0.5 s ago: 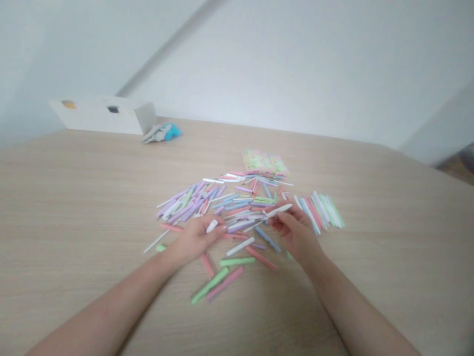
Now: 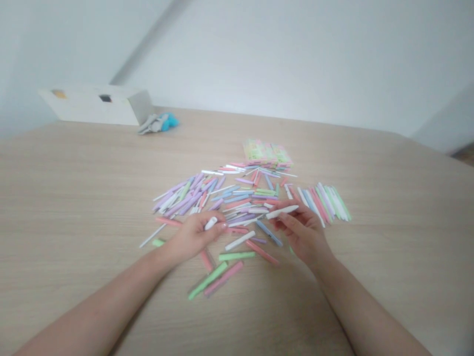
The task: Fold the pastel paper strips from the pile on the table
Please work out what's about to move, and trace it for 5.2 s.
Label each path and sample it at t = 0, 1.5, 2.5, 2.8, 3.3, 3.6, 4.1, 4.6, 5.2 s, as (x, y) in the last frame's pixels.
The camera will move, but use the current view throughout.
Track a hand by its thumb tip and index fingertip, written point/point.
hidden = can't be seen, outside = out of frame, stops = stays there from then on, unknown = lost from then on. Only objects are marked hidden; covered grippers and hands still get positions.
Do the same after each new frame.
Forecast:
white pen barrel: (210, 223) (213, 226) (211, 222) (212, 218) (218, 220) (221, 221) (227, 230) (233, 234) (235, 235)
white pen tip section with refill: (280, 212) (262, 226) (255, 226) (263, 219) (263, 221) (263, 223) (258, 228) (256, 234) (256, 235)
left hand: (226, 223)/(224, 229) (229, 228)/(229, 232) (226, 225)/(229, 221) (212, 211)/(219, 229) (216, 218)/(227, 222) (218, 220)/(226, 224) (228, 232)/(236, 233) (231, 238)/(241, 236) (231, 240)/(242, 235)
right hand: (281, 214)/(281, 207) (260, 232)/(264, 225) (260, 227)/(257, 228) (268, 220)/(265, 222) (266, 222)/(265, 223) (265, 223)/(264, 224) (256, 230)/(254, 231) (250, 237)/(247, 236) (249, 237)/(246, 237)

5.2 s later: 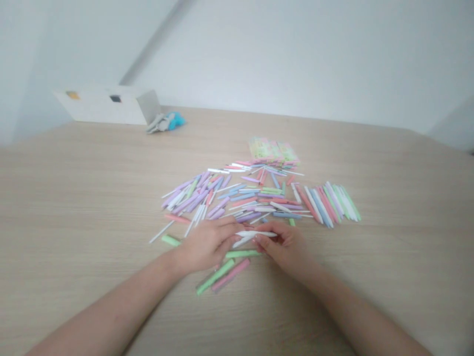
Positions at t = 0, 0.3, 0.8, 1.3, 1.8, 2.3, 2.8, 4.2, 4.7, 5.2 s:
white pen barrel: (241, 233) (244, 235) (245, 234) (245, 232) (243, 230) (242, 231) (241, 231) (240, 226) (241, 227) (292, 187)
white pen tip section with refill: (263, 233) (264, 235) (256, 234) (259, 231) (260, 229) (260, 231) (260, 231) (257, 228) (260, 230) (301, 199)
left hand: (237, 238)/(248, 233) (237, 239)/(251, 231) (237, 237)/(253, 230) (237, 236)/(250, 228) (235, 235)/(246, 229) (236, 234)/(244, 228) (236, 235)/(246, 230) (233, 228)/(237, 228) (234, 230)/(239, 227) (224, 217)/(232, 202)
right hand: (256, 236)/(252, 235) (257, 233)/(259, 247) (256, 230)/(257, 242) (262, 227)/(269, 245) (261, 232)/(262, 233) (260, 236)/(259, 231) (258, 238)/(258, 231) (264, 230)/(262, 235) (260, 234)/(258, 236) (304, 203)/(303, 206)

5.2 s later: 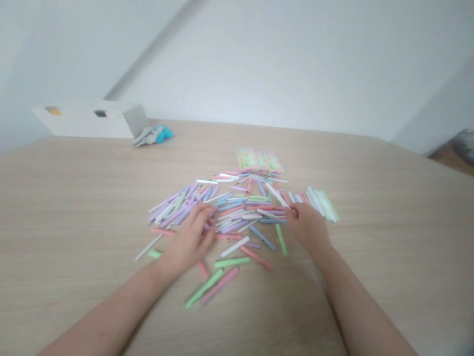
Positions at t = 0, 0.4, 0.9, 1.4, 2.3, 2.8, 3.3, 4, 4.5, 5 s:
white pen barrel: (276, 194) (293, 200) (292, 199) (292, 199) hidden hidden hidden hidden hidden hidden
white pen tip section with refill: (285, 205) (298, 211) hidden hidden hidden hidden hidden hidden hidden hidden
pile of pastel pen parts: (216, 208) (216, 208) (216, 208) (215, 208) (214, 207) (212, 206) (212, 208) (207, 209) (205, 209) (203, 208)
left hand: (212, 227)/(219, 211) (212, 229)/(223, 220) (213, 231)/(223, 226) (215, 234)/(226, 232) (233, 275)/(235, 254) (232, 273)/(232, 259) (233, 273)/(231, 261) (232, 272)/(229, 262) (226, 259)/(226, 259) (230, 240)/(232, 223)
right hand: (287, 208)/(288, 211) (305, 212)/(310, 217) (289, 221)/(276, 209) (271, 219)/(262, 212) (277, 199)/(275, 198) (265, 202)/(259, 201) (238, 176)/(232, 171) (242, 191)/(230, 185) (241, 208)/(247, 214) (237, 230)/(235, 233)

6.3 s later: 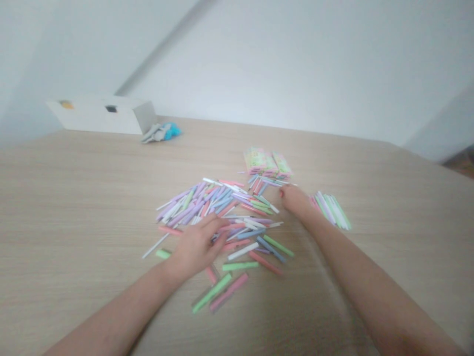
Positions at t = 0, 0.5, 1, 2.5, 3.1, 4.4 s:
left hand: (225, 233)/(233, 225) (227, 232)/(235, 226) (218, 217)/(219, 215) (218, 216)/(218, 215) (218, 216)/(219, 217) (221, 221)/(222, 217)
right hand: (284, 194)/(281, 196) (269, 208)/(257, 203) (265, 218)/(250, 215) (260, 198)/(253, 197) (248, 198)/(248, 202) (279, 220)/(279, 223)

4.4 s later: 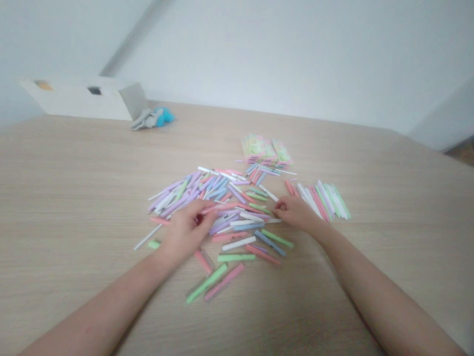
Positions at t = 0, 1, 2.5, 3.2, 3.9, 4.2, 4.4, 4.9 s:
pink pen barrel: (213, 209) (228, 217) (234, 228) (225, 219) (219, 222) stops
left hand: (216, 212)/(218, 207) (229, 230)/(227, 235) (234, 239)/(239, 235) (233, 232)/(231, 232) stops
right hand: (277, 210)/(278, 213) (245, 233)/(246, 235) (246, 240)/(244, 236) (247, 246)/(244, 233) (253, 234)/(255, 237) (248, 237)/(249, 236) stops

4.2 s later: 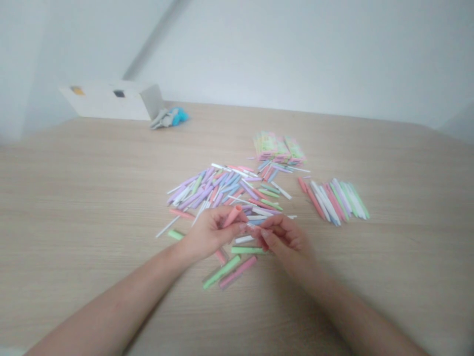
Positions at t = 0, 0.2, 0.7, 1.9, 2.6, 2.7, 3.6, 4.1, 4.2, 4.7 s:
pink pen barrel: (233, 216) (233, 215) (233, 217) (236, 221) (234, 222) (234, 222) (235, 226) (229, 218) stops
left hand: (247, 226)/(246, 226) (247, 226)/(246, 225) (248, 227)/(246, 228) (249, 230)/(246, 233) (251, 231)/(248, 232) (250, 232)/(247, 232) (250, 236)/(256, 234) (246, 229)/(251, 230) stops
right hand: (262, 230)/(263, 230) (262, 232)/(262, 232) (261, 232)/(261, 233) (264, 237)/(259, 234) (263, 236)/(257, 234) (263, 237)/(257, 234) (258, 237)/(255, 238) (259, 235)/(255, 237) (262, 234)/(256, 234) (265, 237)/(260, 235)

